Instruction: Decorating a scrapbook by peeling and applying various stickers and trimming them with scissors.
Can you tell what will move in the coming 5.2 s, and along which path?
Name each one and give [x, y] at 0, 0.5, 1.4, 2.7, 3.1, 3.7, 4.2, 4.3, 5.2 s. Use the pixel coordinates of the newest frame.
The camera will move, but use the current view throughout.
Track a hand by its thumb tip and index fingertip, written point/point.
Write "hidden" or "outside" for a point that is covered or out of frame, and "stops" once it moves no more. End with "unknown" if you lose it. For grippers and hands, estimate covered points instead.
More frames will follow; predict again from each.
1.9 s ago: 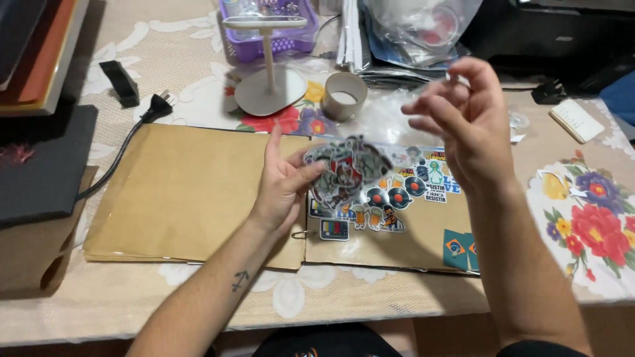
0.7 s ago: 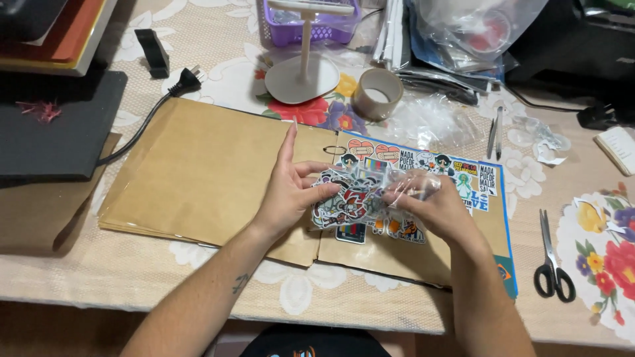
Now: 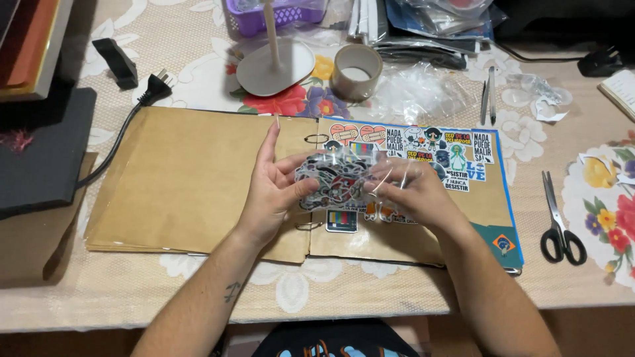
clear plastic bag of stickers: [337, 180] [340, 176] [324, 168] [253, 157] stops
purple character sticker: hidden hidden [431, 143] [400, 148] [370, 156] [385, 156] [514, 168] [503, 178] [479, 192]
gray rabbit character sticker: hidden hidden [395, 148] [374, 154] [352, 165] [345, 162] [332, 156] [332, 155] [336, 160]
thin strip of clear tape: [277, 121] [267, 125] [256, 120] hidden [300, 101] [284, 101] [272, 96] [272, 96] [278, 99]
left hand: [318, 188]/[274, 126] [308, 178]/[265, 125] [294, 170]/[251, 121] [363, 165]/[292, 108] [346, 159]/[294, 106] [339, 152]/[278, 106] [324, 143]/[265, 103] [323, 144]/[264, 104] [327, 146]/[272, 105]
right hand: [367, 190]/[368, 188] [385, 166]/[384, 174] [409, 148]/[410, 155] [387, 148]/[386, 142] [362, 172]/[368, 164] [385, 160]/[388, 151] [518, 169]/[530, 160] [504, 182]/[516, 173] [480, 194]/[492, 190]

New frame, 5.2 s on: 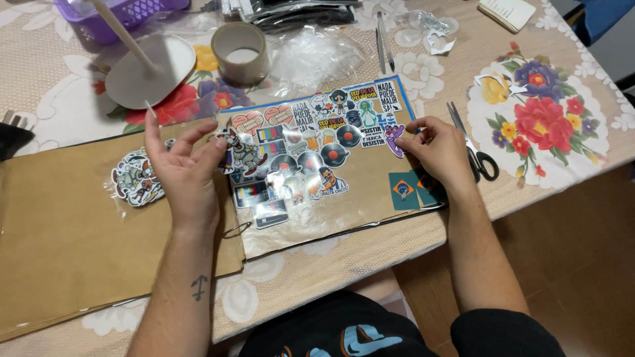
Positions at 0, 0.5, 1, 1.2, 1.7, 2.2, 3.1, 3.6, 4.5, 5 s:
purple character sticker: [395, 140] [397, 144] [348, 173] [343, 176] [327, 186] stops
gray rabbit character sticker: [243, 152] [238, 147] [233, 145] [236, 147] [278, 171] [306, 147] [288, 150] [283, 148] [285, 148] [261, 142]
dark green and purple character sticker: hidden hidden hidden hidden hidden [263, 154] [285, 155] [276, 153] [286, 158] [302, 213]
thin strip of clear tape: [149, 105] [144, 104] [139, 108] [141, 107] [190, 102] [190, 108] [198, 101] [190, 104] [203, 106] [180, 105]
left hand: [224, 141]/[150, 113] [216, 137]/[143, 114] [212, 134]/[140, 115] [214, 135]/[141, 115] [264, 156]/[188, 111] [256, 153]/[190, 114] [276, 162]/[197, 111] [261, 158]/[189, 112] [271, 162]/[201, 116] [253, 154]/[180, 114]
right hand: [398, 140]/[407, 134] [400, 141]/[406, 131] [356, 164]/[356, 153] [352, 167]/[355, 158] [302, 176]/[306, 153] [309, 147]/[313, 130] [292, 154]/[296, 154] [294, 148]/[293, 137] [297, 149]/[299, 127] [306, 209]/[302, 195]

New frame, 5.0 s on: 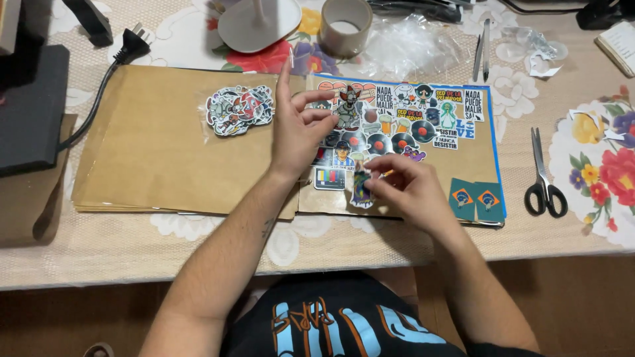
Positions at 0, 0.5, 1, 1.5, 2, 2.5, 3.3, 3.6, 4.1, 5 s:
purple character sticker: [414, 155] [414, 155] [414, 155] [414, 155] [414, 155] [414, 155] [406, 173] [451, 111] [363, 125] [362, 143]
gray rabbit character sticker: [347, 109] [346, 108] [364, 125] [375, 121] [397, 169] [421, 161] [421, 148] [474, 96] [384, 104] [374, 140]
dark green and purple character sticker: [362, 186] [356, 192] [384, 136] [375, 131] [396, 179] [420, 171] [420, 160] [470, 104] [380, 114] [376, 147]
thin strip of clear tape: [291, 54] [289, 54] [312, 56] [317, 57] [320, 61] [319, 62] [319, 65] [321, 66] [322, 57] [312, 61]
left hand: [338, 118]/[285, 62] [336, 116]/[284, 62] [353, 128]/[308, 62] [360, 133]/[313, 65] [359, 131]/[317, 67] [356, 130]/[314, 68] [355, 128]/[315, 71] [354, 127]/[313, 71] [348, 129]/[316, 68] [350, 137]/[300, 71]
right hand: [368, 183]/[367, 170] [359, 188]/[361, 177] [388, 138]/[393, 127] [382, 125]/[391, 120] [395, 177]/[406, 167] [413, 175]/[429, 157] [414, 165]/[443, 157] [466, 103]/[463, 95] [375, 119]/[378, 100] [372, 146]/[377, 130]

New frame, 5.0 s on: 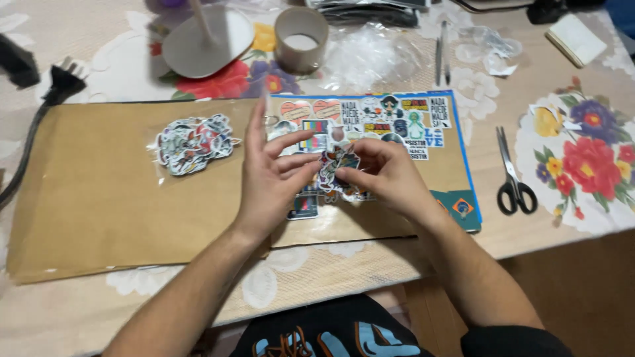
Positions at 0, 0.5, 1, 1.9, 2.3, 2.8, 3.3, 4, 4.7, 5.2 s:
clear plastic bag of stickers: [195, 144] [195, 144] [195, 144] [202, 144] [201, 140] [232, 113] [310, 116] [361, 131] [325, 124] [304, 128]
purple character sticker: [329, 175] [482, 131] stops
gray rabbit character sticker: [342, 167] [491, 128] [485, 128] stops
dark green and purple character sticker: [345, 174] [495, 130] [488, 132] stops
small bunch of cartoon stickers: hidden hidden hidden hidden hidden hidden hidden [399, 132] [404, 87] [516, 100]
thin strip of clear tape: [266, 91] [163, 95] [117, 95] [112, 94] [92, 99] hidden hidden hidden hidden hidden
left hand: [317, 167]/[255, 102] [240, 157]/[164, 108] [216, 178]/[107, 96] [212, 176]/[106, 100] [220, 166]/[97, 105] [210, 148]/[160, 97] [273, 122]/[224, 31] [355, 137]/[309, 77] [316, 132]/[276, 90] [295, 136]/[267, 97]
right hand: [341, 171]/[346, 153] [489, 133]/[501, 130] [334, 122]/[323, 104] [217, 113]/[215, 114] [213, 121]/[188, 91] [293, 93]/[306, 57] [369, 145]/[355, 128] [412, 139]/[407, 127] [420, 84]/[413, 81] [523, 97]/[525, 94]

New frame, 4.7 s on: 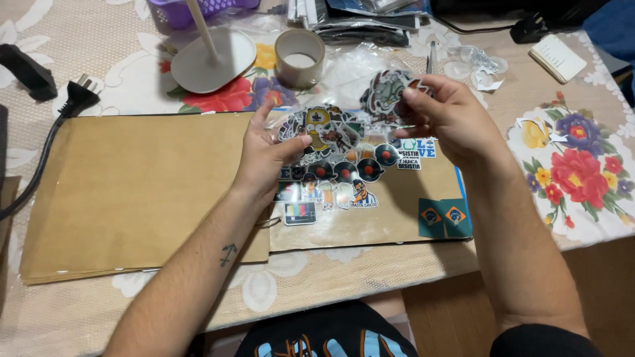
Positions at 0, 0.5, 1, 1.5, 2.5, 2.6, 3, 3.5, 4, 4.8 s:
clear plastic bag of stickers: [319, 133] [301, 136] [233, 146] [236, 151] stops
small bunch of cartoon stickers: [391, 97] [497, 110] [486, 120] [487, 119] [483, 117] [481, 117] [483, 117] [479, 119] stops
thin strip of clear tape: hidden hidden hidden hidden hidden hidden hidden hidden [347, 171] [410, 175]
left hand: [309, 140]/[273, 101] [290, 143]/[264, 107] [222, 155]/[197, 119] [222, 156]/[185, 113] [218, 139]/[191, 103] [218, 139]/[192, 105] [223, 141]/[199, 109] [227, 141]/[206, 110] [344, 177]/[350, 170] [402, 175]/[405, 174]
right hand: [405, 94]/[399, 92] [504, 107]/[506, 104] [487, 117]/[489, 112] [503, 110]/[505, 104] [507, 102]/[505, 99] [498, 110]/[513, 101] [478, 123]/[489, 104] [478, 123]/[488, 122] [491, 110]/[493, 106] [491, 116]/[496, 111]

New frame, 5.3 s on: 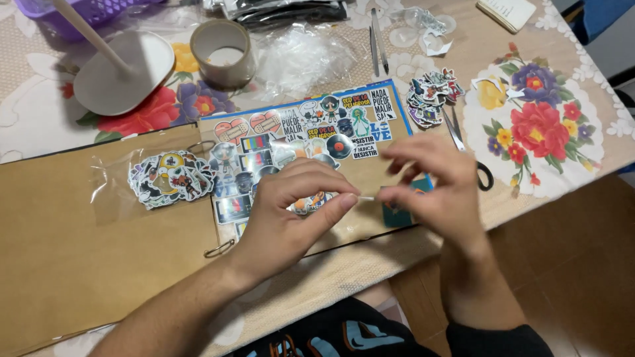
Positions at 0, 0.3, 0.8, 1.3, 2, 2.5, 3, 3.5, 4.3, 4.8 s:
small bunch of cartoon stickers: [436, 89] [436, 89] [436, 89] [436, 89] [436, 89] [436, 89] [436, 89] [436, 89] [425, 90] [423, 93]
black-handled scissors: [463, 152] [463, 152] [463, 152] [463, 155] [375, 247] [374, 241] [375, 255] [501, 152] [480, 137] [480, 137]
thin strip of clear tape: [365, 198] [369, 215] [361, 200] [354, 183] [356, 189] [356, 186] [355, 138] [322, 131] [311, 120] [308, 115]
left hand: [353, 198]/[354, 199] [363, 219]/[365, 215] [352, 203]/[352, 202] [344, 191]/[346, 185] [345, 192]/[349, 190] [346, 190]/[347, 191] [340, 190]/[354, 144] [324, 170]/[320, 136] [310, 162]/[310, 128] [307, 162]/[306, 124]
right hand: [384, 182]/[388, 151] [367, 226]/[371, 211] [368, 202]/[370, 196] [464, 178]/[471, 157] [345, 278]/[362, 243] [342, 266]/[365, 249] [398, 317]/[378, 291] [461, 167]/[501, 136] [433, 97]/[432, 81] [431, 102]/[432, 86]

